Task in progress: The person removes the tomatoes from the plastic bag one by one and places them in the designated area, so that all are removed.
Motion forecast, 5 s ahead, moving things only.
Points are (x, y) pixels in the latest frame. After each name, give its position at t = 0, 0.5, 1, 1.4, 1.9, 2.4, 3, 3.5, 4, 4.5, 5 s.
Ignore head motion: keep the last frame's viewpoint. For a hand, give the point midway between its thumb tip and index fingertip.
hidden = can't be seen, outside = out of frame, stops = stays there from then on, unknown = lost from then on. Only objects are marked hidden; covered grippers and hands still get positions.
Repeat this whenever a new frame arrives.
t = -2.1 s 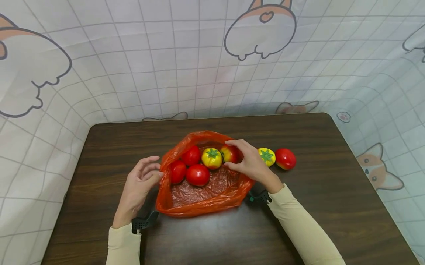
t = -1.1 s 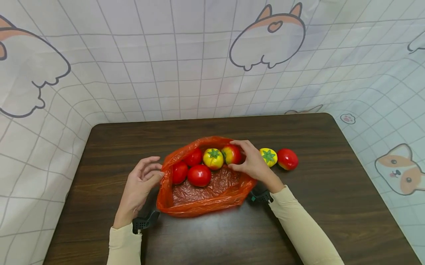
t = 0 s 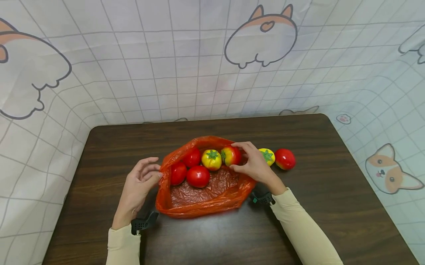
red and yellow tomato: (231, 156) (231, 158) (233, 157) (235, 155) (240, 155) (248, 153) (266, 151) (284, 150) (300, 152) (309, 156) (311, 159)
right hand: (230, 156) (231, 158) (233, 158) (235, 157) (240, 156) (247, 154) (266, 152) (283, 151) (298, 153) (306, 155) (308, 159)

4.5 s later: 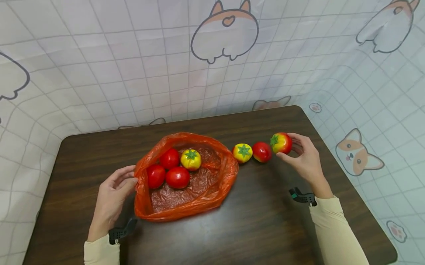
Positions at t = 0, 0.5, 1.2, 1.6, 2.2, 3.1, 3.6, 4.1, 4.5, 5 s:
red and yellow tomato: (281, 144) (284, 147) (285, 150) (284, 151) (282, 153) stops
right hand: (279, 144) (282, 147) (282, 150) (280, 151) (279, 153) (281, 149) (275, 147) (259, 146) (245, 147) (224, 147)

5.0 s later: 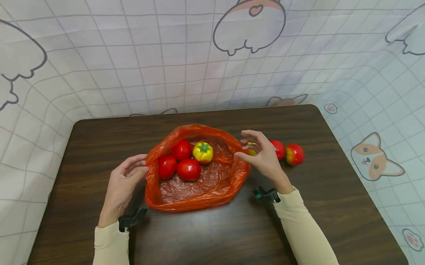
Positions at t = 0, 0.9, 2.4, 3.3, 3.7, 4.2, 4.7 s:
yellow tomato with green stem: (203, 152) (203, 152) (203, 152) (204, 153) (206, 152) (207, 150) (210, 147)
right hand: (238, 143) (215, 144) (207, 150) (207, 152) (208, 151) (209, 150) (212, 148)

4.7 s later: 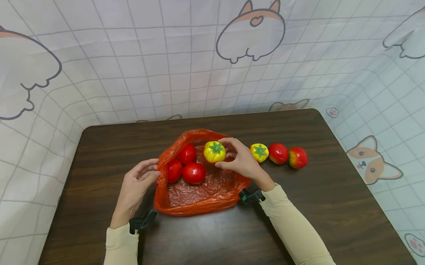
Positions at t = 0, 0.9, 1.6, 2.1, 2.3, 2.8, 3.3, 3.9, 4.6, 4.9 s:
yellow tomato with green stem: (214, 152) (231, 153) (244, 158) (255, 164) (259, 164) (264, 170) (268, 173) (268, 176) (264, 177) (264, 177)
right hand: (216, 152) (233, 153) (245, 157) (254, 163) (257, 164) (262, 169) (266, 173) (265, 175) (267, 174) (271, 170)

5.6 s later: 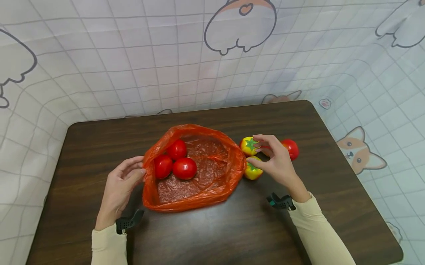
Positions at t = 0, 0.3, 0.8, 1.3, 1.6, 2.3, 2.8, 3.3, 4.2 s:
right hand: (249, 149) (238, 145) (220, 143) (205, 148) (199, 154) (192, 163) (189, 166) stops

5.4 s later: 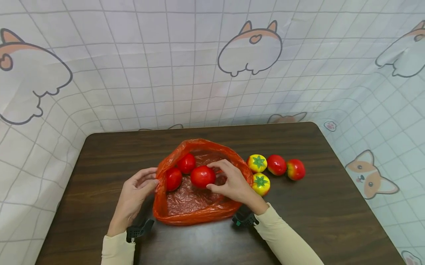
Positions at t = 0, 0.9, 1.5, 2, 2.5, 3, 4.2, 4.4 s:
red tomato: (203, 177) (220, 170) (243, 166) (265, 167) (278, 172) (284, 178) (281, 185) (281, 185)
right hand: (207, 175) (224, 170) (246, 167) (267, 169) (280, 174) (286, 179) (283, 186) (285, 186)

